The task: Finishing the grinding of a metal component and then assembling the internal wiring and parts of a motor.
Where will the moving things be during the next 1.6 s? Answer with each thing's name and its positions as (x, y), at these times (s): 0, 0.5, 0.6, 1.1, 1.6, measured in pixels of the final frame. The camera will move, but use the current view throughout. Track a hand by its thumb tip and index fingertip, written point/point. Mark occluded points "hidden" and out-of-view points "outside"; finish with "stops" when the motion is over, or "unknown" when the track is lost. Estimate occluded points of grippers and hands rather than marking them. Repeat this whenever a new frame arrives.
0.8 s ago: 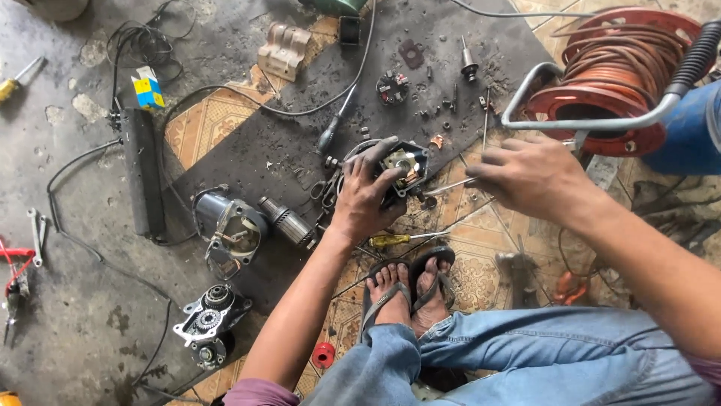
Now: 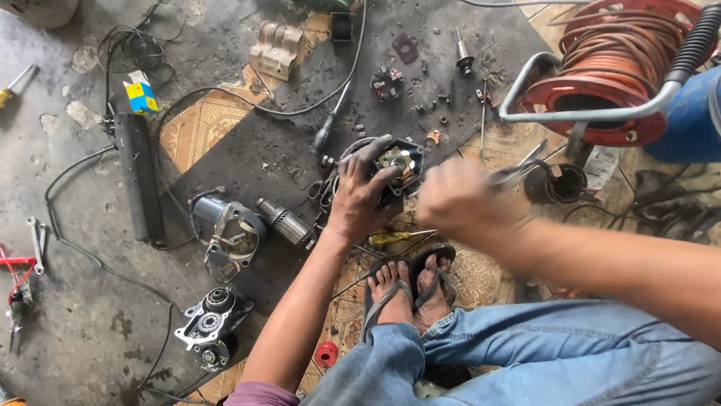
long steel wrench: (484, 184) (482, 180) (492, 184) (474, 173) (485, 169)
left hand: (399, 197)/(402, 173) (400, 200)/(401, 158) stops
right hand: (446, 183)/(453, 197) (453, 187)/(457, 182) (468, 187)/(470, 180) (452, 176)/(463, 182) (453, 172)/(469, 179)

